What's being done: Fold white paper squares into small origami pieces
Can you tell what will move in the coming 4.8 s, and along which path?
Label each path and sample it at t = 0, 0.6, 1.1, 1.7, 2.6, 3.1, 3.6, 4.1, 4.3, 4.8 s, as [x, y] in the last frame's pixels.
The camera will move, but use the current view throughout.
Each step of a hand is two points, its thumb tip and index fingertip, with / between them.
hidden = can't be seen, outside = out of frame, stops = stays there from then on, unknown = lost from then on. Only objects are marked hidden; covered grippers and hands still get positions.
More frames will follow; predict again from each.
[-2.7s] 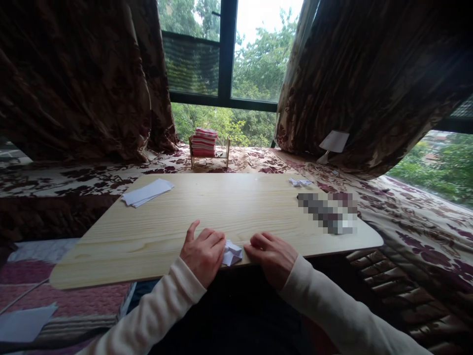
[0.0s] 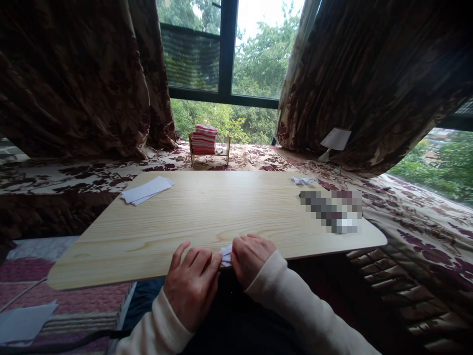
right hand: [236, 254]/[237, 256] [236, 252]/[236, 253] [248, 274]/[233, 259] [246, 279]/[234, 254] [244, 277]/[229, 248] [247, 277]/[232, 247] [244, 281]/[229, 249] [240, 277]/[232, 246] [240, 285]/[230, 253] [242, 280]/[233, 248]

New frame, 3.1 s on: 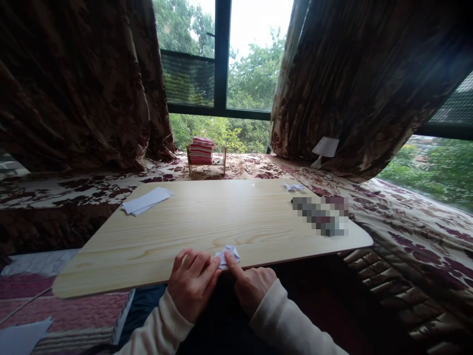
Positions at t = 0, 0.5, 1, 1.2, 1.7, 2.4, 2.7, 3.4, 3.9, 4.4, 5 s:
right hand: [241, 279]/[226, 251] [238, 283]/[224, 253] [234, 280]/[227, 251] [235, 287]/[225, 257] [236, 281]/[227, 252] [235, 285]/[226, 256] [241, 285]/[230, 258] [241, 285]/[232, 256] [238, 279]/[232, 255] stops

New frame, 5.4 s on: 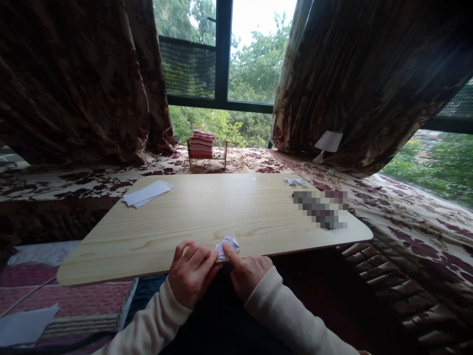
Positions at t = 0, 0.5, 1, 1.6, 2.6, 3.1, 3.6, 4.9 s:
left hand: [217, 262]/[220, 255] [218, 263]/[222, 252] [216, 262]/[221, 257] [217, 262]/[221, 260] [216, 262]/[221, 260] [204, 260]/[214, 251] [202, 249]/[206, 239] [217, 239]/[218, 243]
right hand: [237, 271]/[225, 244] [237, 270]/[224, 244] [237, 268]/[225, 243] [235, 273]/[225, 249] [234, 272]/[228, 241] [244, 241]/[228, 239] [243, 241]/[238, 246] [243, 270]/[235, 272]

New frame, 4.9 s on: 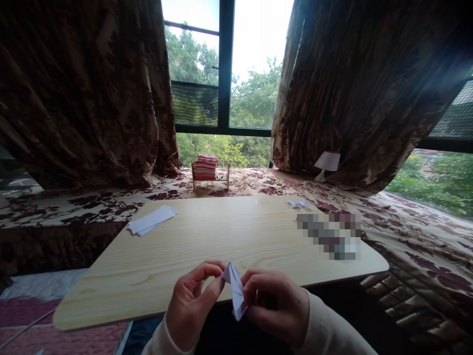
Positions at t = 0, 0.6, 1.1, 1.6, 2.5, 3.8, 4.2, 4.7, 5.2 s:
folded white origami paper: [235, 289] [238, 298] [244, 288] [230, 280] [228, 312] [230, 289] [229, 284] stops
left hand: [225, 278]/[226, 282] [228, 284]/[226, 289] [217, 284]/[220, 287] [226, 294]/[230, 288] [222, 305]/[231, 302] [225, 287]/[225, 305] [226, 287]/[225, 305] [227, 288]/[224, 310] [227, 288]/[224, 312]
right hand: [252, 315]/[244, 318] [247, 328]/[249, 323] [250, 311]/[253, 312] [243, 292]/[235, 296] [231, 302]/[232, 304] [239, 297]/[233, 307] [235, 300]/[228, 300] [239, 293]/[231, 299] [241, 291]/[232, 296]

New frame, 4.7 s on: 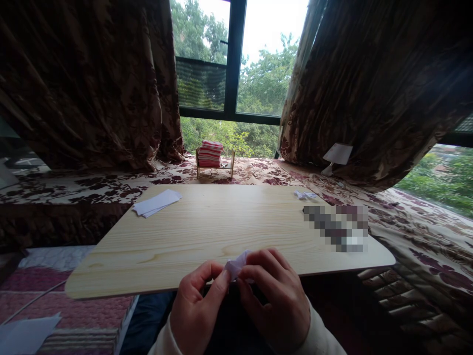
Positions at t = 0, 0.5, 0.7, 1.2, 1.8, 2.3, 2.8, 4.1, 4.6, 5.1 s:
left hand: [234, 271]/[229, 292] [233, 271]/[229, 293] [233, 271]/[230, 291] [237, 271]/[230, 297] [233, 267]/[229, 292] [231, 271]/[234, 284] [234, 272]/[235, 289] [236, 273]/[238, 285] [242, 279]/[245, 285] [238, 281]/[244, 286]
right hand: [246, 276]/[238, 282] [248, 274]/[239, 279] [246, 278]/[237, 277] [246, 275]/[239, 285] [256, 282]/[248, 284] [249, 288]/[242, 282] [244, 280]/[241, 282] [255, 296]/[238, 283] [242, 272]/[241, 278] [241, 270]/[239, 282]

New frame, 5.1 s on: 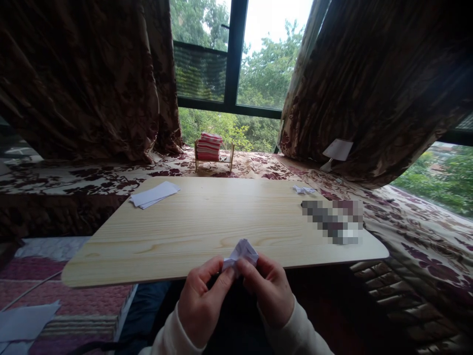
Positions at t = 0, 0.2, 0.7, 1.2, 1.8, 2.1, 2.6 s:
folded white origami paper: [241, 255] [242, 259] [241, 268] [237, 274] [239, 287] [243, 286] [236, 248]
left hand: [236, 271]/[242, 277] [215, 268]/[225, 255] [223, 272]/[235, 266] [227, 277]/[235, 273] [231, 283]/[242, 284] [234, 283]/[242, 282] [236, 250]/[226, 236]
right hand: [240, 261]/[237, 272] [242, 257]/[241, 272] [243, 258]/[243, 284] [261, 282]/[257, 276] [257, 280]/[249, 285] [261, 275]/[252, 274] [254, 276]/[246, 259]

